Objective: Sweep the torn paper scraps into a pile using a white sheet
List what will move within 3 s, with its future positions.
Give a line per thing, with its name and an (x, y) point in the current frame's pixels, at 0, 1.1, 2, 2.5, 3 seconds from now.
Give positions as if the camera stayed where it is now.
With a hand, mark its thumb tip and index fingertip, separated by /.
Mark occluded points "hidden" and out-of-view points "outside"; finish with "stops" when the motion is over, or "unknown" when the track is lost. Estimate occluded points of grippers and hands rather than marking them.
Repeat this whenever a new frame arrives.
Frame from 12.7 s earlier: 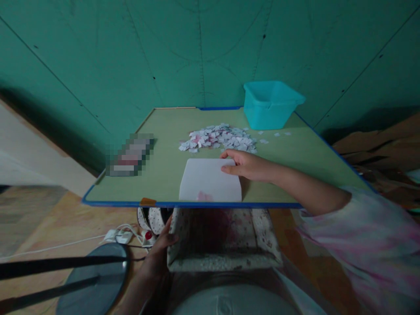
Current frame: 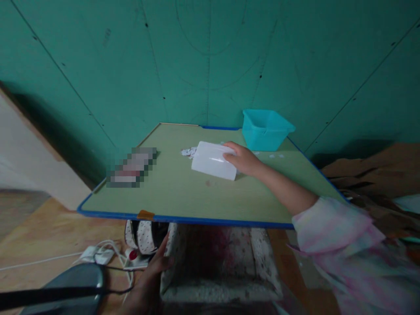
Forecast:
white sheet: (214, 160) (210, 181) (209, 192) (208, 195) (209, 200)
right hand: (225, 155)/(220, 148) (221, 175)/(214, 169) (220, 186)/(216, 183) (219, 189)/(215, 186) (221, 192)/(216, 190)

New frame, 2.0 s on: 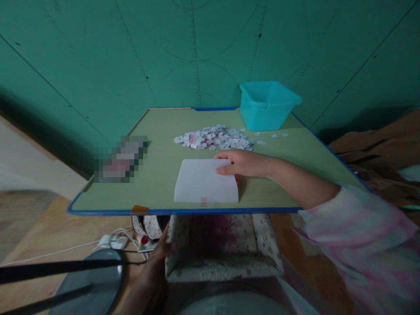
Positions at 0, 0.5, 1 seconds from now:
white sheet: (206, 180) (205, 184) (206, 190)

